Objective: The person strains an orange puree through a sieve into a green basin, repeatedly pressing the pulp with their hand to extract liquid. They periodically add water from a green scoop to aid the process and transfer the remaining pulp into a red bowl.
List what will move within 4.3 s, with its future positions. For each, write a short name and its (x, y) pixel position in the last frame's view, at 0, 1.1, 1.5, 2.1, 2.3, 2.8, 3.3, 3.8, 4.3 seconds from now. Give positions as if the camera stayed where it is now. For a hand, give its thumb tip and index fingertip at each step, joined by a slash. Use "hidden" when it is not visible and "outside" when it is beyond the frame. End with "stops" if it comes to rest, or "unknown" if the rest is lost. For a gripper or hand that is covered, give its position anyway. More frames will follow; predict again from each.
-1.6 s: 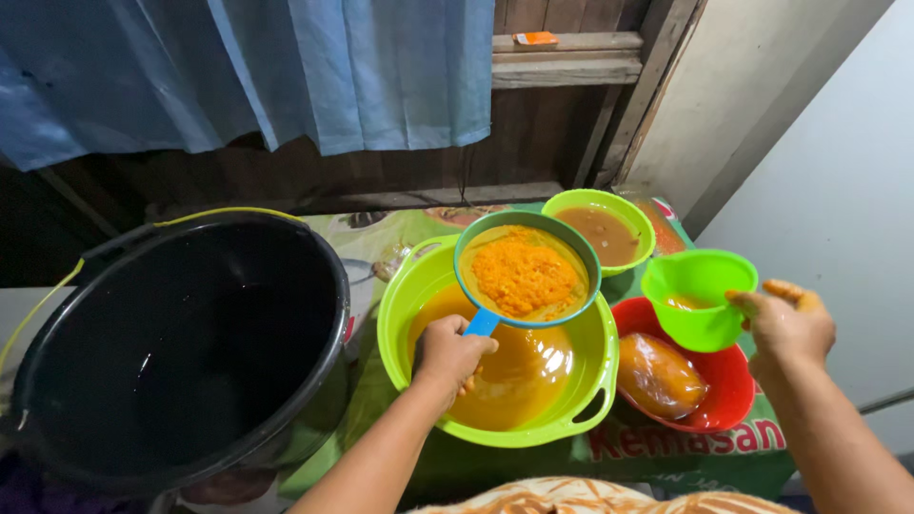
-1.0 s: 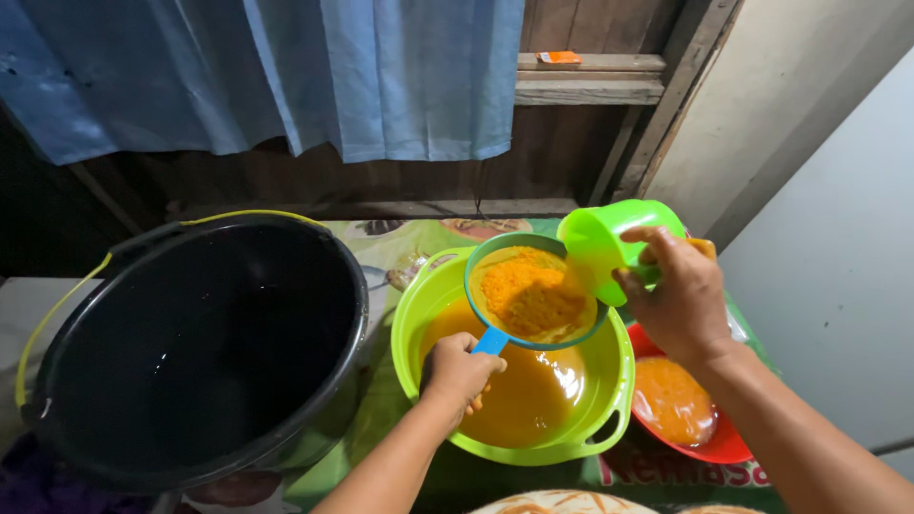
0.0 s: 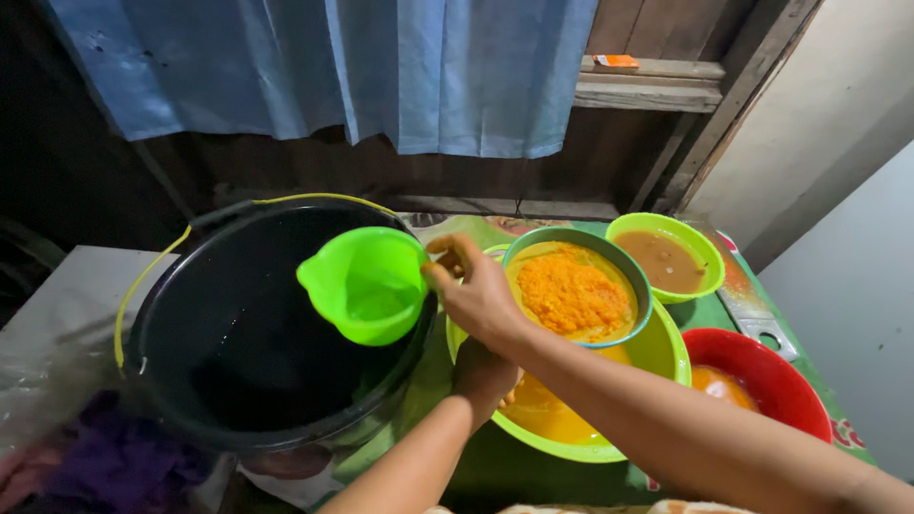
teal sieve with blue handle: (574, 290) (609, 281) (619, 275) (594, 288) (592, 290) (584, 293) (580, 297) (590, 290) (595, 294)
green plastic scoop with spout: (367, 284) (372, 304) stops
red plastic bowl: (750, 393) (750, 393) (790, 390) (841, 253) (788, 240) (712, 219) (697, 209) (748, 206) (809, 353)
left hand: (532, 351)/(520, 364) (572, 344)/(555, 346) (582, 342)/(567, 344) (565, 356)/(548, 361) (563, 359)/(547, 363) (558, 360)/(541, 366) (553, 361)/(541, 363) (561, 360)/(546, 365) (567, 363)/(551, 368)
right hand: (429, 271)/(434, 256) (806, 432)/(799, 466) (799, 439)/(790, 443) (871, 267)/(854, 268) (818, 239)/(797, 235) (729, 203)/(725, 163) (703, 217)/(702, 170) (752, 257)/(741, 253) (796, 403)/(790, 402)

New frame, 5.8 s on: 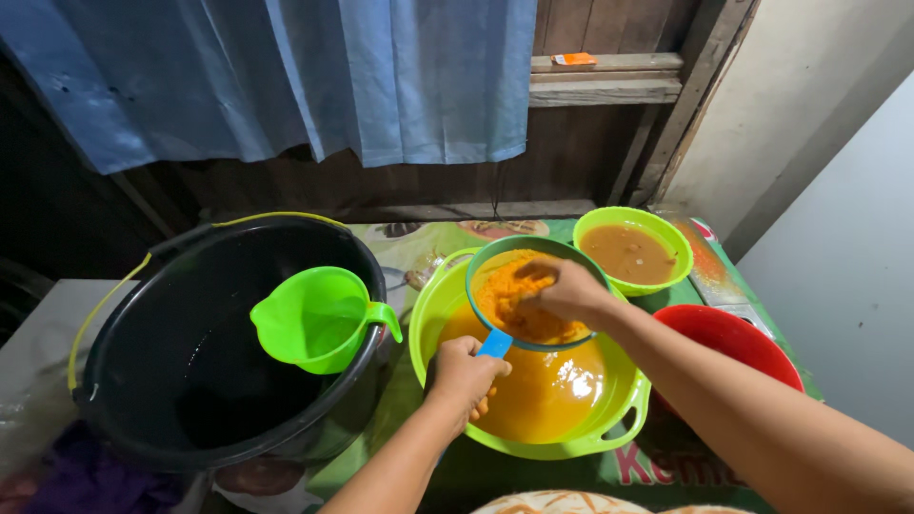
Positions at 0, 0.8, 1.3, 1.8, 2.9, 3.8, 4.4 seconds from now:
right hand: (520, 303)/(518, 276) (521, 321)/(522, 300) (543, 274)/(533, 276) (522, 261)/(545, 265) (553, 236)/(540, 248) (551, 209)/(570, 250) (554, 228)/(570, 270)

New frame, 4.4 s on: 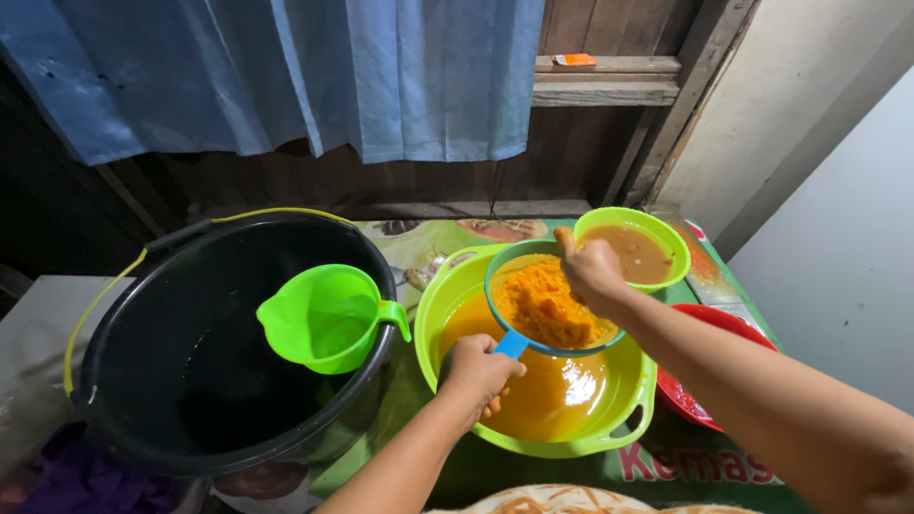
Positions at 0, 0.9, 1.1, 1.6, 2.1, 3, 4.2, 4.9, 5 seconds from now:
teal sieve with blue handle: (554, 300) (580, 311) (582, 312) (581, 317) (578, 324) (571, 319) (572, 319) (570, 310) (568, 309)
left hand: (520, 368)/(505, 369) (537, 377)/(521, 374) (540, 376)/(523, 374) (536, 380)/(520, 380) (534, 388)/(518, 386) (524, 390)/(507, 388) (528, 389)/(512, 387) (525, 380)/(509, 380) (524, 380)/(508, 380)
right hand: (558, 230)/(573, 273) (712, 325)/(716, 335) (662, 279)/(662, 273) (538, 335)/(534, 315) (565, 367)/(544, 324) (556, 281)/(539, 282) (561, 269)/(568, 290) (589, 250)/(600, 275) (629, 248)/(639, 270)

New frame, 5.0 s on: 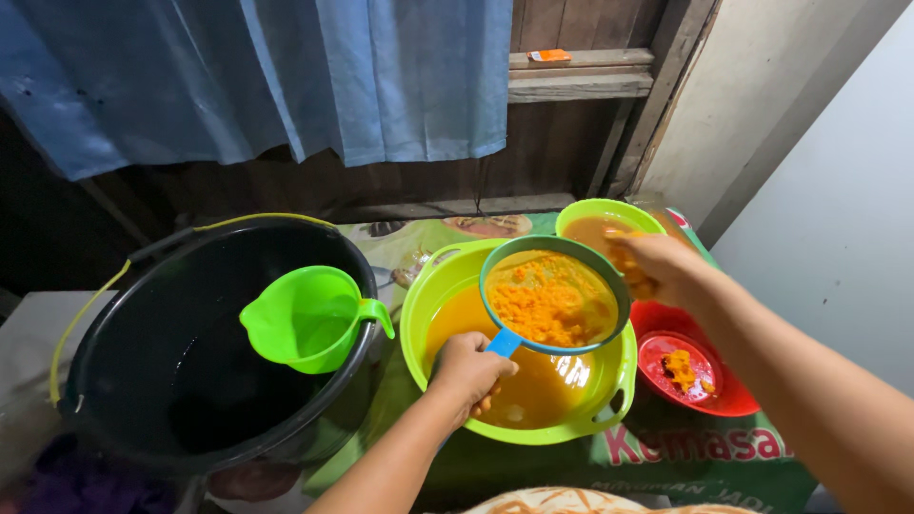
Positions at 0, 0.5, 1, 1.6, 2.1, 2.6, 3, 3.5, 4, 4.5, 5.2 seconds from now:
teal sieve with blue handle: (553, 296) (554, 299) (578, 298) (570, 304) (559, 307) (548, 301) (543, 302) (539, 299) (545, 298) (544, 295) (551, 298)
left hand: (513, 367)/(496, 367) (512, 366)/(497, 366) (532, 365)/(515, 365) (525, 371)/(511, 369) (516, 378)/(498, 376) (504, 374)/(488, 374) (500, 374)/(484, 374) (498, 372)/(482, 372) (502, 371)/(486, 371) (502, 368)/(486, 369) (509, 369)/(494, 369)
right hand: (612, 234)/(621, 255) (692, 301)/(685, 308) (533, 284)/(536, 274) (548, 315)/(554, 292) (544, 278)/(533, 285) (539, 245)/(525, 260) (518, 249)/(530, 278) (521, 252)/(542, 289) (532, 260)/(551, 292) (569, 228)/(573, 259) (703, 316)/(703, 327)

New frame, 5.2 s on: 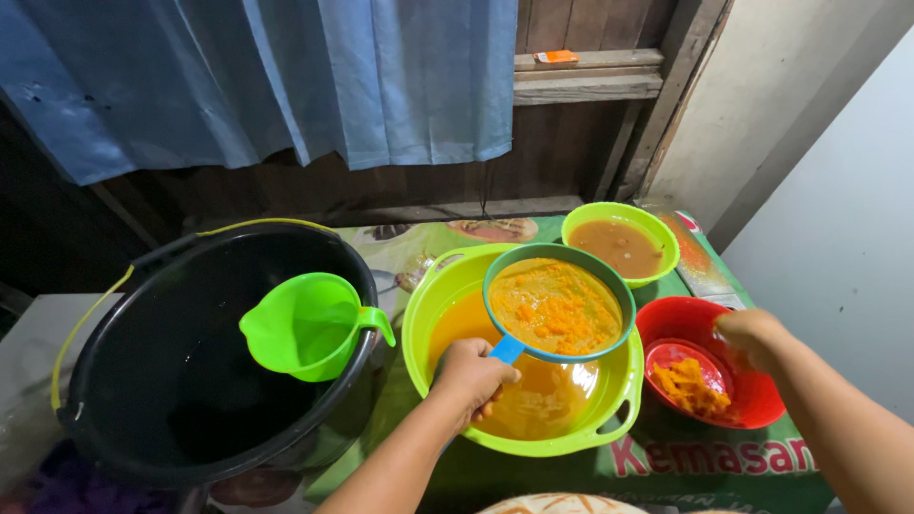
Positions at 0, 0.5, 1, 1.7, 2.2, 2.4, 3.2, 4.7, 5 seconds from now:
right hand: (714, 323)/(714, 334) (561, 293)/(555, 283) (534, 279)/(533, 265) (563, 306)/(555, 296) (564, 355)/(564, 344) (565, 362)/(553, 353) (552, 233)/(572, 268) (703, 289)/(705, 314) (611, 299)/(601, 289)

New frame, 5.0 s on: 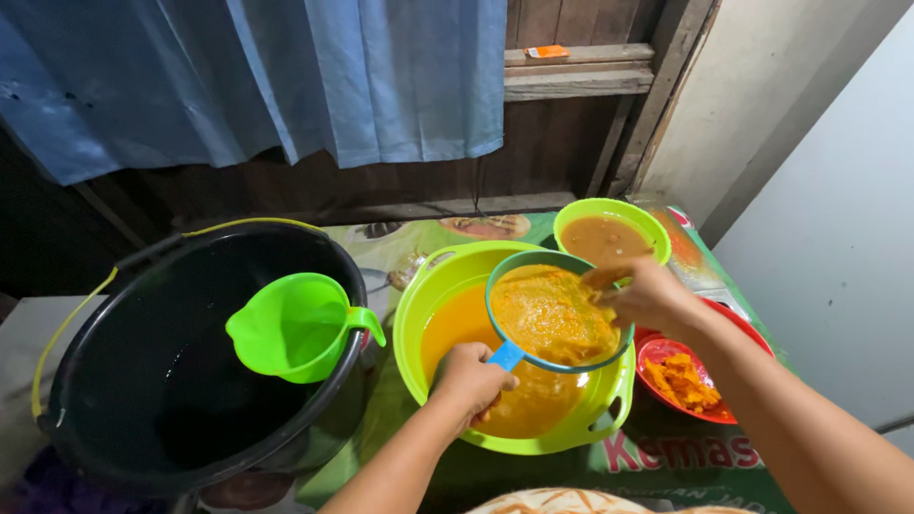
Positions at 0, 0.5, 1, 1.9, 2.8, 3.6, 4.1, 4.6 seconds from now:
teal sieve with blue handle: (558, 311) (557, 306) (565, 307) (561, 314) (548, 319) (488, 290) (503, 295) (508, 296)
left hand: (513, 383)/(496, 380) (507, 381)/(492, 378) (509, 381)/(494, 379) (510, 385)/(496, 381) (510, 389)/(494, 388) (499, 370)/(489, 365) (411, 312)/(393, 317) (369, 303)/(384, 325)
right hand: (605, 297)/(594, 287) (556, 355)/(541, 344) (556, 359)/(540, 355) (567, 330)/(556, 319) (554, 295)/(555, 296) (509, 327)/(498, 350) (533, 330)/(526, 348) (534, 331)/(526, 348)

